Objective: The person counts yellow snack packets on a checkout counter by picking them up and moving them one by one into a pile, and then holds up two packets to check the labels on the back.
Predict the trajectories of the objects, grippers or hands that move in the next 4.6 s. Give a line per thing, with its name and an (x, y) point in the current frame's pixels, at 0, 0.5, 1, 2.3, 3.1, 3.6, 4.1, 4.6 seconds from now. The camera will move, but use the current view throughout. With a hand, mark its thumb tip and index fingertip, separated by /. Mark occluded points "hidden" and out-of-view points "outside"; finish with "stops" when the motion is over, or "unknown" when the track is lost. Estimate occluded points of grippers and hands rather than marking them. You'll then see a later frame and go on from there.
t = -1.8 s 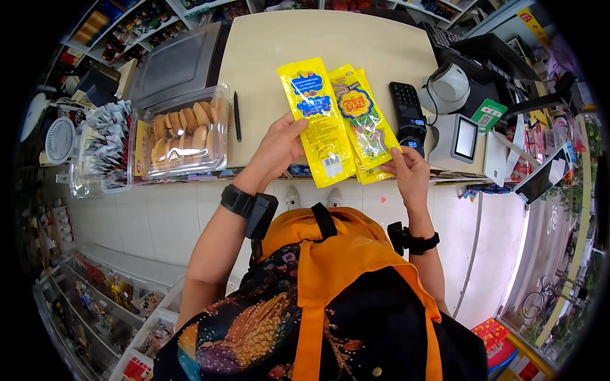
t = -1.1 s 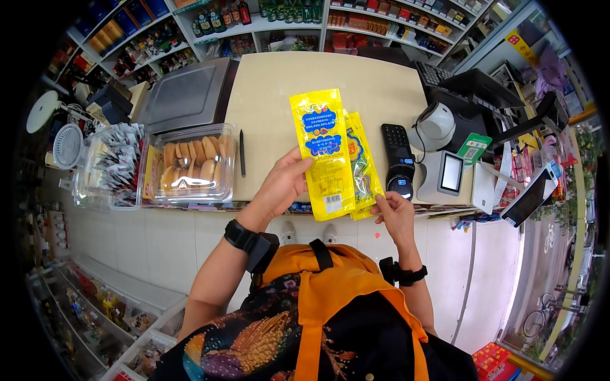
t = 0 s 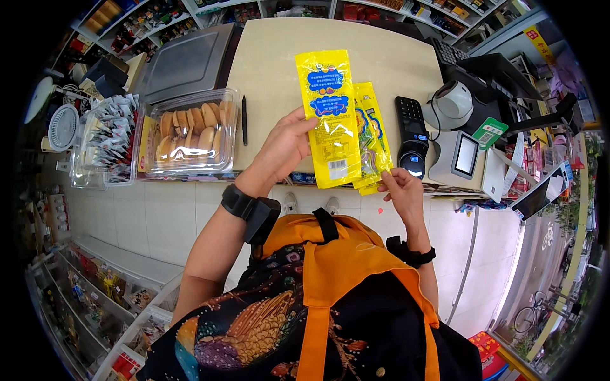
yellow snack packet: (329, 118) (315, 130) (311, 137) (315, 124) (300, 131) (310, 136) (337, 75) (323, 59)
yellow snack packet: (368, 141) (354, 135) (353, 138) (356, 139) (347, 145) (373, 139) (343, 141) (345, 140)
left hand: (318, 116)/(331, 109) (305, 125)/(316, 120) (301, 129)/(311, 125) (304, 116)/(315, 110) (290, 125)/(301, 117) (297, 118)/(313, 117) (336, 127)/(342, 118) (331, 111)/(337, 103)
right hand: (384, 173)/(382, 176) (382, 174)/(380, 177) (380, 171)/(380, 170) (376, 175)/(376, 175) (371, 175)/(372, 154) (383, 176)/(376, 151) (340, 203)/(341, 189) (364, 175)/(376, 153)

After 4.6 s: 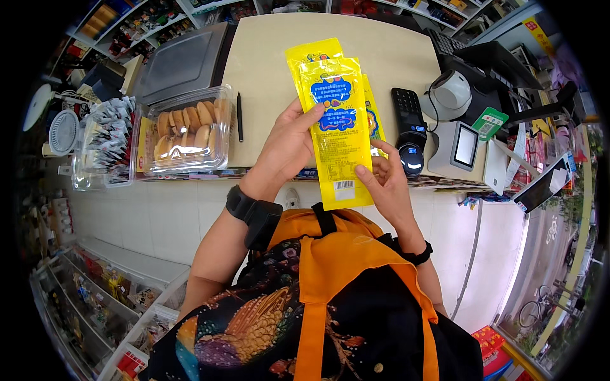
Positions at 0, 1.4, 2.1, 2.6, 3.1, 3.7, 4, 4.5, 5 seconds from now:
yellow snack packet: (313, 53) (317, 46) (334, 120) (340, 116) (345, 113) (273, 132) (284, 147) (288, 105) (282, 84)
yellow snack packet: (338, 133) (345, 126) (373, 143) (398, 141) (400, 138) (287, 133) (299, 141) hidden hidden
yellow snack packet: (373, 119) hidden hidden hidden hidden (358, 126) (352, 128) (319, 132) (322, 116)
left hand: (322, 105)/(330, 97) (330, 96)/(338, 89) (327, 100)/(344, 99) unknown
right hand: (359, 168)/(371, 146) (364, 161)/(365, 151) (394, 145)/(392, 139) (419, 144)/(415, 139) (419, 143)/(415, 137) (363, 153)/(382, 133) (361, 154)/(381, 136) (318, 179)/(322, 162) (355, 171)/(370, 141)

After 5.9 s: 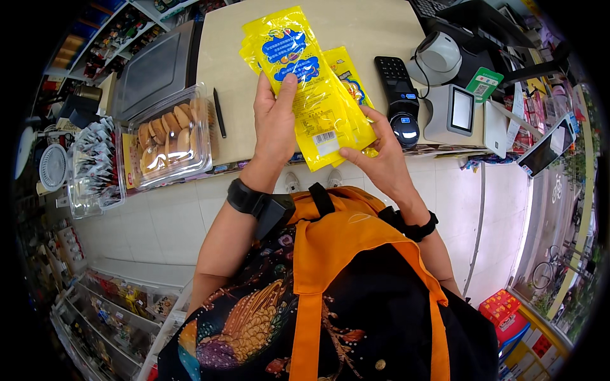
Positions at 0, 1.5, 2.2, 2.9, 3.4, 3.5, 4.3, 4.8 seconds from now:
yellow snack packet: (251, 57) (256, 86) (244, 66) (246, 82) (251, 86) (250, 86) (236, 78) (237, 81)
yellow snack packet: (352, 88) (296, 123) (293, 100) (292, 120) (286, 134) hidden hidden hidden
yellow snack packet: hidden (346, 99) (348, 100) (344, 100) (300, 121) (297, 122) (294, 108) (292, 116)
left hand: (292, 76)/(293, 65) (280, 97)/(285, 102) (275, 82)/(284, 79) (284, 98)/(278, 95) (283, 100)/(283, 96) (282, 99)/(282, 97) (271, 93)/(268, 87) (269, 98)/(266, 92)
right hand: (343, 151)/(359, 112) (320, 166)/(315, 150) (370, 141)/(375, 123) (360, 138)/(375, 118) (327, 158)/(316, 144) (317, 166)/(307, 153) (362, 145)/(379, 118) (371, 129)/(379, 133)

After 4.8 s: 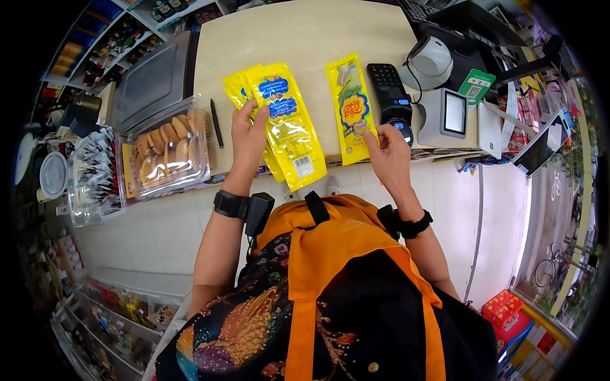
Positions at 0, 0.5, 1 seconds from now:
yellow snack packet: (288, 126) (323, 178) (322, 180)
yellow snack packet: (352, 109) (329, 131) (324, 127)
left hand: (265, 108)/(261, 102) (314, 115)/(316, 107) (305, 116)/(311, 107)
right hand: (365, 136)/(373, 139) (371, 101)/(354, 98) (348, 127)/(357, 98)

